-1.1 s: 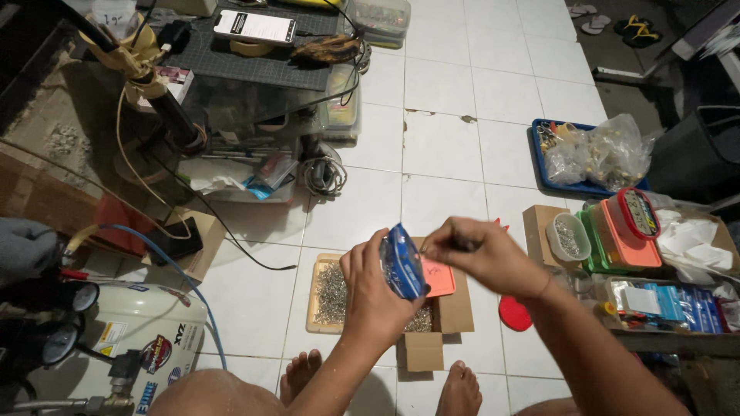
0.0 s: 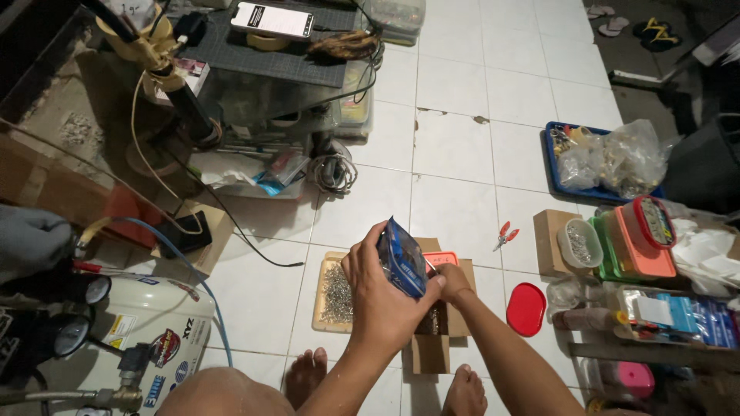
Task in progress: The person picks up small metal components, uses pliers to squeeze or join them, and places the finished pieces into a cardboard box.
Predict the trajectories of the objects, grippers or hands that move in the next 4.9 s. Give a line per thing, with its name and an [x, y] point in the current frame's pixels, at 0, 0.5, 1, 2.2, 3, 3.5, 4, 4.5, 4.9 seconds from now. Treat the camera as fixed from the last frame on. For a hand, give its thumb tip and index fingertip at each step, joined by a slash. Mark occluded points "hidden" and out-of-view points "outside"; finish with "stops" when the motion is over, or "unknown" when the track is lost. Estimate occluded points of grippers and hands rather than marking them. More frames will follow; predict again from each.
blue and clear zip bag of metal parts: [402, 259] [395, 274] [429, 290] [407, 272] [558, 283] [525, 320] [527, 331] [521, 339] [521, 339]
left hand: [437, 281]/[382, 224] [437, 283]/[381, 232] [461, 300]/[395, 235] [443, 292]/[401, 249] [451, 276]/[437, 250] [464, 299]/[466, 283] [325, 358]/[319, 359] [328, 361]/[319, 356] [362, 336]/[363, 332]
right hand: [431, 281]/[428, 285] [428, 243]/[428, 245] [432, 270]/[436, 272] [412, 291]/[411, 267] [537, 274]/[533, 274] [534, 328]/[528, 320] [537, 339]/[540, 346] [536, 349]/[542, 346] [581, 282]/[567, 284]

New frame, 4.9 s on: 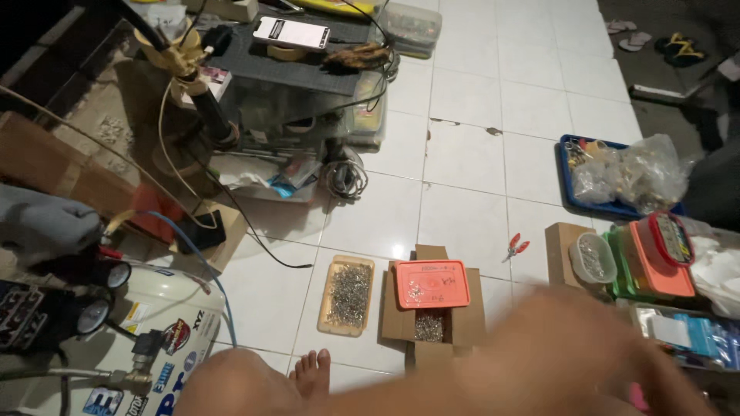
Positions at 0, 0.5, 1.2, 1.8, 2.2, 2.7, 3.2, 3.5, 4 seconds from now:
dark-handled pliers: hidden [455, 275] [435, 280] [419, 284] [417, 294] [417, 292] [453, 225] [501, 291] [502, 298]
small metal component: hidden hidden hidden hidden hidden hidden [386, 259] [460, 282] [460, 291]
left hand: [362, 336]/[363, 332] [415, 306]/[416, 272] [400, 297]/[398, 258] [404, 300]/[402, 268] [407, 300]/[403, 268] [406, 298]/[401, 272] [407, 257]/[406, 243] [457, 292]/[462, 282] [456, 286]/[455, 280]
right hand: [587, 294]/[572, 296] [459, 282]/[453, 288] [397, 293]/[396, 290] [415, 287]/[415, 287] [419, 299]/[416, 299] [421, 299]/[419, 302] [432, 237]/[432, 233] [465, 291]/[463, 285] [476, 296]/[466, 291]

